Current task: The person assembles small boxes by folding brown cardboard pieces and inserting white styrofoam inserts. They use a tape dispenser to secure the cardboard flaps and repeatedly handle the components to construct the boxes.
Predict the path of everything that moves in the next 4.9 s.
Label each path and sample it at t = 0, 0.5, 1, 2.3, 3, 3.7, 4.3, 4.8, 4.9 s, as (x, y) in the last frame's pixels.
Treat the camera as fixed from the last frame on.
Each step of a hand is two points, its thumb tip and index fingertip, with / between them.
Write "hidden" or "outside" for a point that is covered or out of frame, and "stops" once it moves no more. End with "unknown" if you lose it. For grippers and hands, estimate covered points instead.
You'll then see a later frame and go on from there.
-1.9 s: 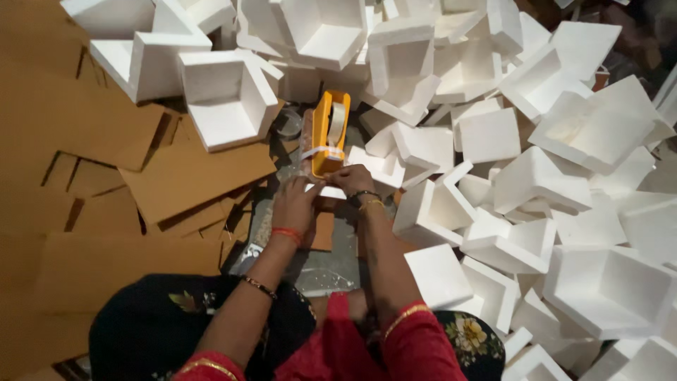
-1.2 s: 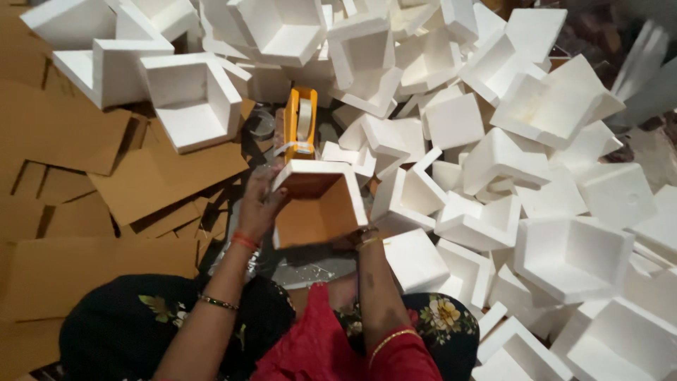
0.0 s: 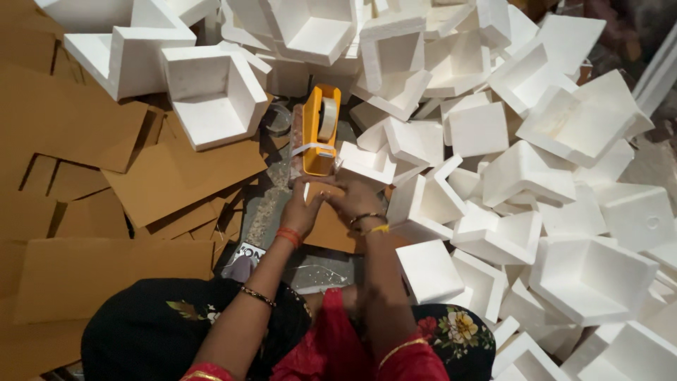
foam corner with cardboard lining: (331, 217) (337, 224) (338, 243) hidden hidden hidden hidden hidden hidden
L-shaped brown cardboard piece: hidden hidden hidden hidden (192, 209) (234, 204) (211, 267) (278, 206) (288, 214)
L-shaped brown cardboard piece: hidden hidden hidden hidden (229, 99) (390, 120) (253, 196) (279, 195) (289, 207)
left hand: (324, 194)/(310, 181) (341, 210)/(327, 184) (350, 249)/(359, 202) (16, 249)/(35, 197) (132, 138)/(119, 111) (153, 131)/(165, 145) (182, 141)/(195, 140) (259, 185)/(257, 168) (270, 207)/(258, 190)
right hand: (323, 195)/(331, 187) (345, 167)/(341, 180) (351, 197)/(351, 192) (370, 189)/(366, 188) (346, 187)/(350, 159) (461, 171)/(454, 156) (337, 211)/(329, 205) (334, 216)/(341, 206) (336, 232)/(339, 216)

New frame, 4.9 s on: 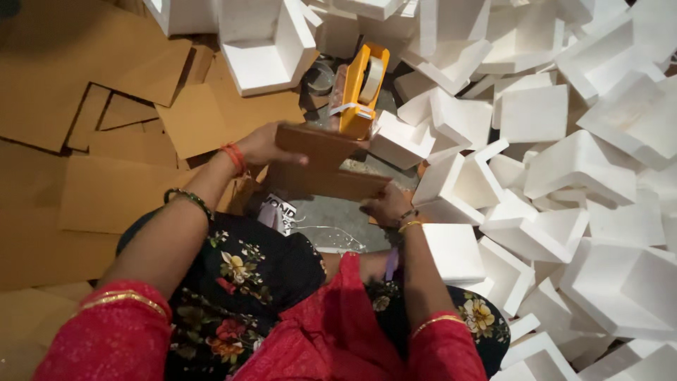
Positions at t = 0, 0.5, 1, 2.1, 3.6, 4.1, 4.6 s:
L-shaped brown cardboard piece: (320, 175) (328, 188) (335, 190) (351, 220) (351, 220) hidden hidden
L-shaped brown cardboard piece: (323, 167) (327, 179) (333, 184) (351, 217) (351, 217) hidden hidden
L-shaped brown cardboard sheets: hidden hidden (45, 66) (362, 161) (377, 143) (336, 181) (315, 188)
left hand: (305, 164)/(294, 145) (309, 176)/(306, 175) (129, 112)/(65, 63) (316, 158)/(321, 146) (311, 141)/(309, 134) (292, 140)/(294, 126) (365, 202)/(384, 201)
right hand: (363, 203)/(368, 187) (391, 168)/(392, 166) (380, 172)/(388, 162) (400, 153)/(395, 142) (405, 158)/(438, 144) (350, 217)/(356, 223) (285, 213)/(288, 216)

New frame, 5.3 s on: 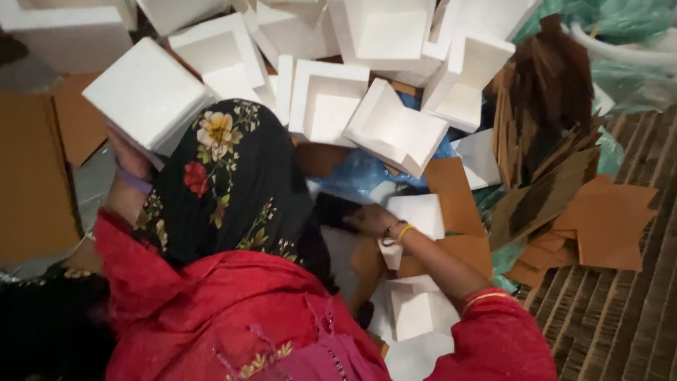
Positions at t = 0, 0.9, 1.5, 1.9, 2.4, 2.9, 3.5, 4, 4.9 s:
L-shaped brown cardboard sheets: (34, 178) (6, 176) (15, 186) (20, 189) outside outside (16, 185) (8, 183) outside
smartphone: (336, 212) (331, 198) (326, 203) (335, 210) stops
left hand: (95, 122)/(118, 92) (95, 119)/(125, 91) (86, 127)/(113, 99) (84, 129)/(106, 101) (98, 119)/(126, 94) (89, 121)/(116, 91) (92, 127)/(115, 95) (88, 124)/(115, 95) (91, 117)/(121, 91)
right hand: (347, 219)/(356, 221) (329, 218)/(348, 187) (332, 230)/(341, 191) (343, 226)/(337, 202) (341, 208)/(342, 190) (352, 199)/(348, 196) (364, 218)/(345, 193) (344, 196)/(335, 190) (356, 202)/(347, 196)

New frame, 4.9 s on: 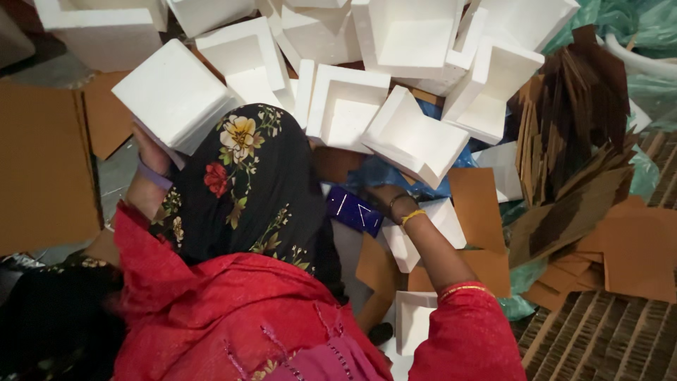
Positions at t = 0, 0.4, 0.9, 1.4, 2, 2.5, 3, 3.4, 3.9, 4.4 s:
L-shaped brown cardboard sheets: (42, 175) (12, 181) (18, 181) (11, 176) (19, 165) (15, 171) (11, 173) stops
smartphone: (354, 212) (355, 209) (363, 216) (364, 210) (368, 209) (364, 209) stops
left hand: (125, 116)/(152, 93) (122, 111)/(155, 87) (147, 114)/(185, 88) (145, 110)/(191, 87) (156, 101)/(198, 82) (151, 109)/(196, 88) (148, 110)/(198, 91) stops
right hand: (372, 200)/(363, 196) (365, 193)/(366, 197) (368, 202)/(367, 197) (373, 200)/(369, 195) (378, 206)/(370, 196) (382, 212)/(368, 193) (384, 210)/(368, 197) (382, 215)/(367, 198) stops

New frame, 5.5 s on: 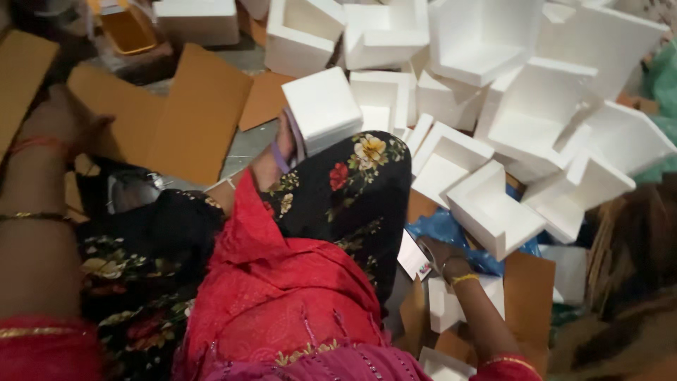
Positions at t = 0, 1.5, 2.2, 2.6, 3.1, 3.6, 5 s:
small white foam corner: (465, 302) (465, 302) (465, 302) (465, 302) (465, 302) (465, 302) (464, 322)
left hand: (166, 107)/(145, 85) (107, 116)/(55, 92) (103, 118)/(53, 90) (106, 120)/(55, 96) (110, 119)/(63, 97) (265, 112)/(292, 105) (275, 108)/(315, 103)
right hand: (427, 260)/(418, 241) (406, 236)/(411, 234) (404, 237)/(410, 236) (405, 237)/(412, 235) (417, 238)/(414, 235) (430, 260)/(429, 259) (426, 263)/(428, 261)

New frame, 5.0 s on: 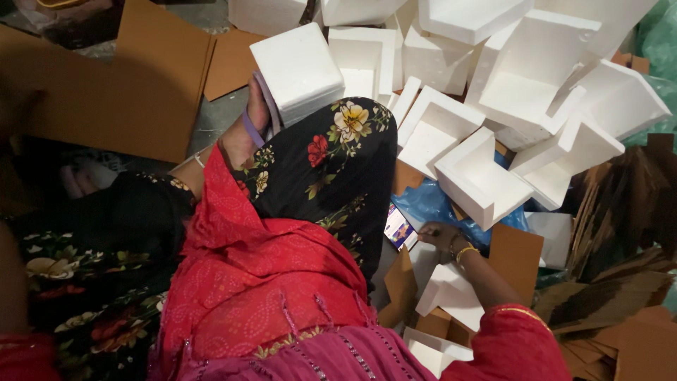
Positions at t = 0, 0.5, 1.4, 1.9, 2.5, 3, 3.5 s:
L-shaped brown cardboard sheets: (122, 95) (123, 95) (138, 91) (113, 90) outside (83, 93) (140, 150)
left hand: (249, 73)/(295, 67) (248, 71)/(295, 65) (55, 73)/(33, 61) (81, 103)/(83, 87) outside outside (4, 4)/(6, 12)
right hand: (415, 237)/(418, 234) (415, 237)/(417, 234) (162, 79)/(146, 37) outside outside (176, 43)/(160, 39) (161, 59)/(154, 75)

